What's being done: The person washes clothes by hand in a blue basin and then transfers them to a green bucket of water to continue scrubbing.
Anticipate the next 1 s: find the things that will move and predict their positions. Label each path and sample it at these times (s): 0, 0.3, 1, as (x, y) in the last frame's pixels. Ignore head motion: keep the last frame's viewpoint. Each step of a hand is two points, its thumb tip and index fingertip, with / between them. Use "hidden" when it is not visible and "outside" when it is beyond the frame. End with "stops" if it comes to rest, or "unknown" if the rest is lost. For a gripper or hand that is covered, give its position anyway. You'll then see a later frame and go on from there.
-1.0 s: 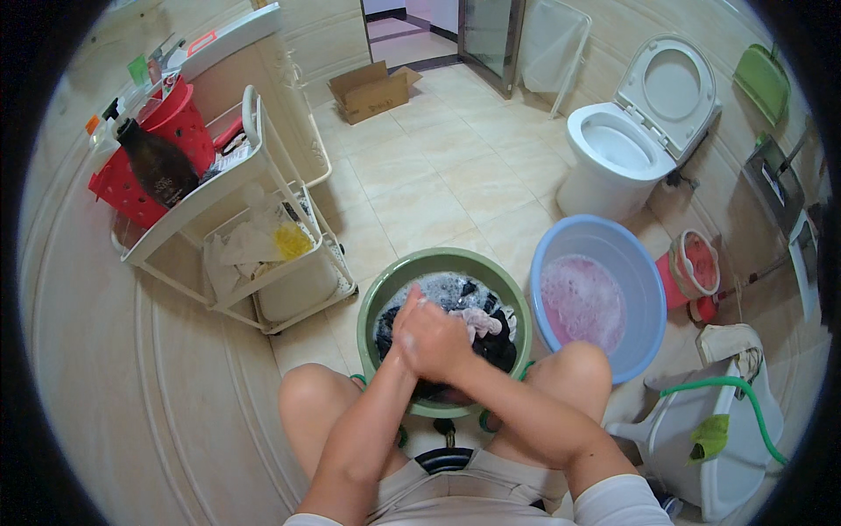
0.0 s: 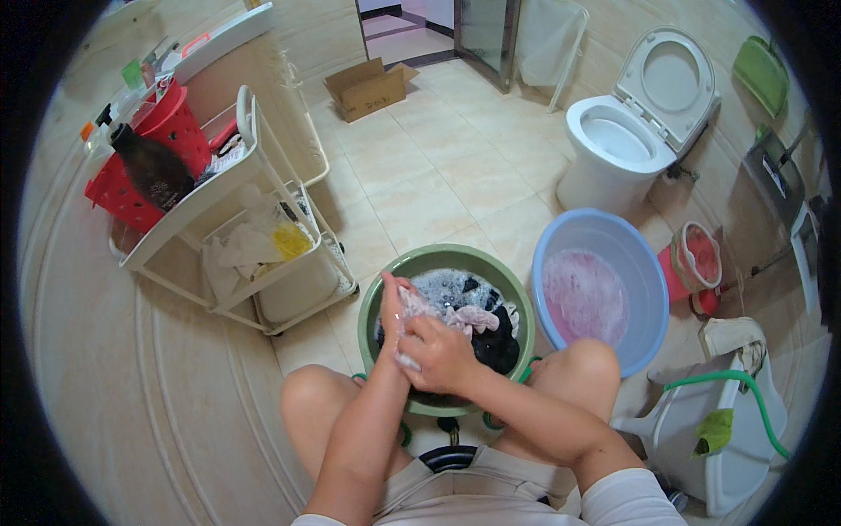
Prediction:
pale pink patterned garment: (440, 316) (441, 321) (436, 288)
left hand: (389, 274)/(406, 284) (423, 281)/(438, 286) (384, 267)/(421, 259)
right hand: (400, 357)/(406, 348) (435, 293)/(442, 294) (453, 267)/(451, 261)

